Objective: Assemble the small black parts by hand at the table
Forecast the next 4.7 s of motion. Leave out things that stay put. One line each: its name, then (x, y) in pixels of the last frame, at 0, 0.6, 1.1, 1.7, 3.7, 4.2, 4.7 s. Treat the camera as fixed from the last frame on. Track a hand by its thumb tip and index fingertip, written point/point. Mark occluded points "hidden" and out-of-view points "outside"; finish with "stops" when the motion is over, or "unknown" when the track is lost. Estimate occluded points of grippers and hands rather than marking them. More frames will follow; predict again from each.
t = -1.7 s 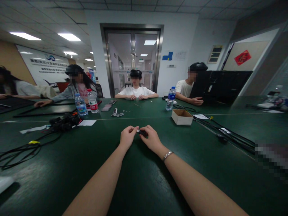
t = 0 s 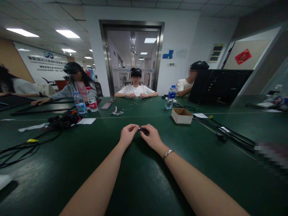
left hand: (139, 127)/(139, 127) (140, 125)/(137, 131) (139, 125)/(135, 132) (139, 127)/(138, 123) unknown

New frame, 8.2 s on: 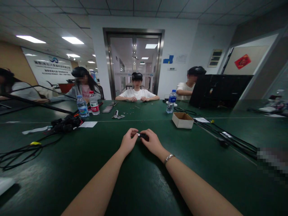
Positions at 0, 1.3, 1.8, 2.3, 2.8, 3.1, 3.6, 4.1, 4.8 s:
left hand: (137, 134)/(138, 131) (138, 133)/(138, 136) (137, 133)/(138, 136) (138, 133)/(138, 135) (139, 135)/(139, 134) (139, 135)/(139, 135) (137, 131)/(138, 133) (138, 129)/(136, 124) (140, 134)/(140, 134)

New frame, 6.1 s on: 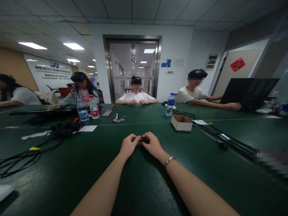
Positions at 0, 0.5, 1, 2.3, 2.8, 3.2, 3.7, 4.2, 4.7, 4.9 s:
small black connector with metal tip: (144, 140) (144, 140) (144, 140) (135, 136) (99, 148) (65, 159) (13, 176) stops
small black connector with metal tip: (222, 145) (222, 145) (222, 145) (222, 145) (221, 143) (219, 142) (171, 139) (140, 141) stops
left hand: (140, 137)/(139, 141) (140, 137)/(139, 141) (139, 137)/(139, 139) (131, 131)/(133, 132) unknown
right hand: (143, 143)/(142, 140) (143, 143)/(142, 140) (143, 142)/(142, 139) (136, 144)/(142, 129) (199, 135)/(200, 132) (215, 141)/(218, 139) (171, 139)/(170, 138) (144, 146)/(138, 137) (143, 144)/(139, 137) (142, 144)/(140, 139)

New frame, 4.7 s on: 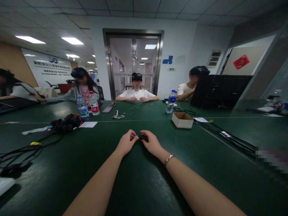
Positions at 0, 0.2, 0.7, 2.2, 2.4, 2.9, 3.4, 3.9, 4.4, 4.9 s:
left hand: (138, 138)/(136, 136) (137, 136)/(137, 136) (136, 134)/(137, 136) (137, 134)/(137, 136) (137, 135)/(137, 135) (137, 137)/(136, 132) (137, 136)/(135, 132) (134, 131)/(134, 139) (135, 131)/(135, 136) (136, 134)/(136, 132)

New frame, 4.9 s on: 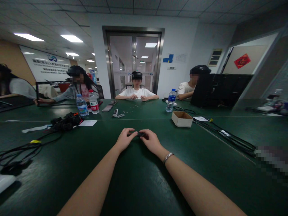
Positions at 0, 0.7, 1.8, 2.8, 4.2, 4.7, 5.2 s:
left hand: (136, 132)/(135, 131) (135, 131)/(135, 139) (136, 140)/(134, 125) (137, 136)/(137, 133) (137, 135)/(137, 132) (137, 133)/(137, 134) (137, 135)/(138, 134)

